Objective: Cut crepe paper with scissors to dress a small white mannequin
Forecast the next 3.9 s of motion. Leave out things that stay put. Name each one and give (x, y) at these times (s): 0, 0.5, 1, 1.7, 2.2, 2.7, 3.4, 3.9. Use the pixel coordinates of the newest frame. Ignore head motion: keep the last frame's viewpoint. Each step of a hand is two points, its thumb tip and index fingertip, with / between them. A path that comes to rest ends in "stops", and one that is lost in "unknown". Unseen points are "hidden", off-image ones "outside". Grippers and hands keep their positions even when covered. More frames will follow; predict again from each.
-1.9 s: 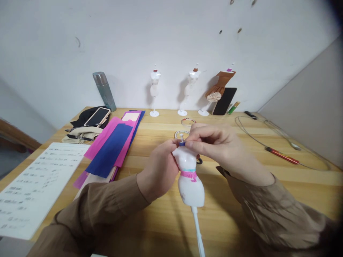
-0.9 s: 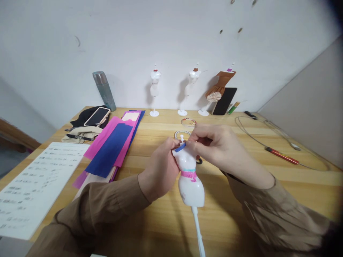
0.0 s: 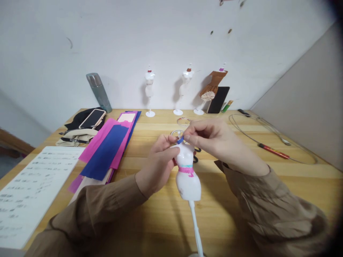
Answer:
left hand: (185, 148)/(174, 143) (189, 147)/(181, 143) (182, 141)/(178, 147) (176, 139)/(172, 146) (177, 140)/(172, 145) stops

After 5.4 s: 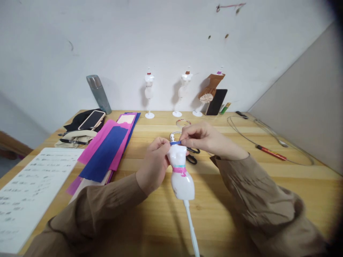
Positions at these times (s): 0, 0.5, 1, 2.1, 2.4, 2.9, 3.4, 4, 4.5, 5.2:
small white mannequin with pink waistband: (180, 172) (180, 173) (179, 174) (179, 154) (179, 147) (183, 150) (183, 154) (178, 152) (176, 150) (187, 153)
narrow blue crepe paper strip: (175, 143) (175, 145) (175, 145) (169, 122) (189, 120) (192, 119) (199, 125) (192, 124) (190, 125) (197, 120)
left hand: (176, 141)/(169, 146) (177, 144)/(171, 147) (178, 144)/(173, 146) (163, 123)/(161, 114) (182, 133)/(186, 128) (190, 141)/(184, 146) (190, 148)/(184, 151) (182, 149)/(173, 151) (178, 148)/(171, 150) (180, 133)/(181, 143)
right hand: (179, 144)/(184, 148) (178, 147)/(182, 149) (176, 148)/(178, 147) (179, 144)/(172, 109) (189, 138)/(181, 101) (199, 123)/(188, 118) (199, 126)/(195, 127) (194, 125)/(198, 136) (188, 125)/(195, 137) (195, 119)/(197, 127)

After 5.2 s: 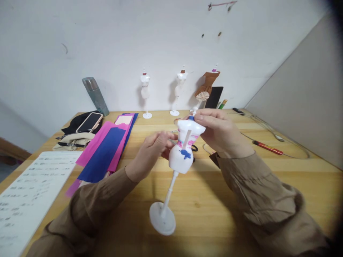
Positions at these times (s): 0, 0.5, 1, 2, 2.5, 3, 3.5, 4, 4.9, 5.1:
small white mannequin with pink waistband: (183, 151) (177, 143) (174, 143) (165, 156) (167, 149) (162, 149) (162, 147) (164, 140) stops
narrow blue crepe paper strip: (191, 119) (188, 114) (171, 112) (158, 136) (163, 127) (158, 129) (160, 125) (167, 114) (169, 110) (172, 111)
left hand: (175, 132)/(177, 142) (188, 156)/(178, 139) (173, 138)/(179, 131) (171, 151)/(165, 148) (170, 139)/(167, 140) (163, 139)/(162, 138) (162, 136)/(163, 133) (164, 130)/(169, 126) (182, 147)/(165, 119) (180, 148)/(165, 120)
right hand: (189, 118)/(192, 125) (193, 109)/(191, 120) (173, 130)/(173, 132) (179, 146)/(181, 149) (163, 140)/(173, 145) (159, 141)/(169, 146) (162, 138)/(170, 143) (166, 132)/(172, 138) (171, 128)/(174, 132) (169, 130)/(176, 137)

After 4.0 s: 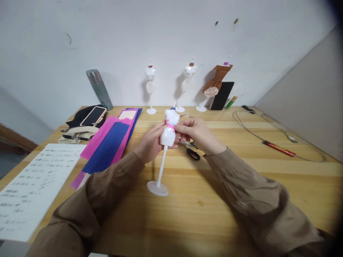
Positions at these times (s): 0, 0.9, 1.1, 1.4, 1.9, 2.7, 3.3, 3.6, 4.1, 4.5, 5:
small white mannequin with pink waistband: (168, 136) (169, 134) (170, 135) (164, 133) (165, 143) (164, 151) (165, 150) (167, 153) stops
narrow blue crepe paper strip: (173, 109) (175, 104) (178, 106) (170, 107) (166, 120) (158, 133) (159, 133) (159, 135) hidden hidden hidden
blue crepe paper sheet: (108, 146) (108, 146) (108, 146) (108, 146) (108, 146) (110, 145) (111, 145) (140, 132) (163, 138) (164, 135) (160, 131)
thin curled tape backing strip: hidden hidden hidden (172, 129) (215, 144) stops
left hand: (169, 126)/(174, 121) (187, 143)/(170, 114) (185, 145)/(171, 115) (178, 139)/(167, 119) (167, 133)/(169, 137) unknown
right hand: (171, 128)/(177, 134) (177, 124)/(180, 128) (174, 126)/(182, 133) (171, 132)/(175, 135) (159, 137)/(165, 145) (159, 146)/(166, 153) (165, 139)/(168, 144) (163, 135)/(159, 131) (163, 135)/(164, 128) unknown

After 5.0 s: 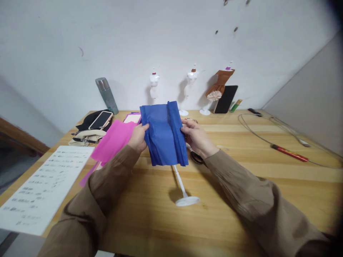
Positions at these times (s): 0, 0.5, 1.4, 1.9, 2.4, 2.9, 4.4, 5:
blue crepe paper sheet: (163, 134) (168, 138) (169, 137) (169, 145) (168, 146) (168, 149) (170, 144) (172, 143)
left hand: (152, 123)/(154, 120) (159, 128)/(162, 125) (164, 131)/(164, 124) (170, 134)/(171, 129) (165, 135)/(167, 131) (173, 144)/(173, 137) (167, 137)/(168, 133) (168, 144)/(169, 135)

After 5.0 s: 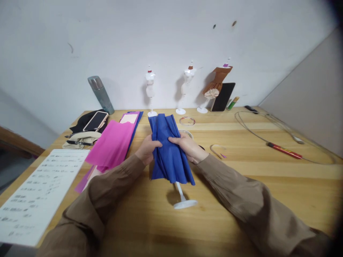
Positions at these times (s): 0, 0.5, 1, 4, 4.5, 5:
blue crepe paper sheet: (169, 149) (171, 148) (169, 150) (165, 153) (162, 156) (162, 149)
left hand: (165, 146)/(166, 136) (170, 149)/(173, 140) (178, 148)/(177, 143) (166, 141)/(167, 136) (161, 146)/(159, 137) (159, 142)/(158, 134)
right hand: (165, 139)/(165, 134) (165, 138)/(166, 135) (167, 135)/(167, 121) (168, 141)/(168, 138) (170, 146)/(174, 143) (171, 144)/(167, 138)

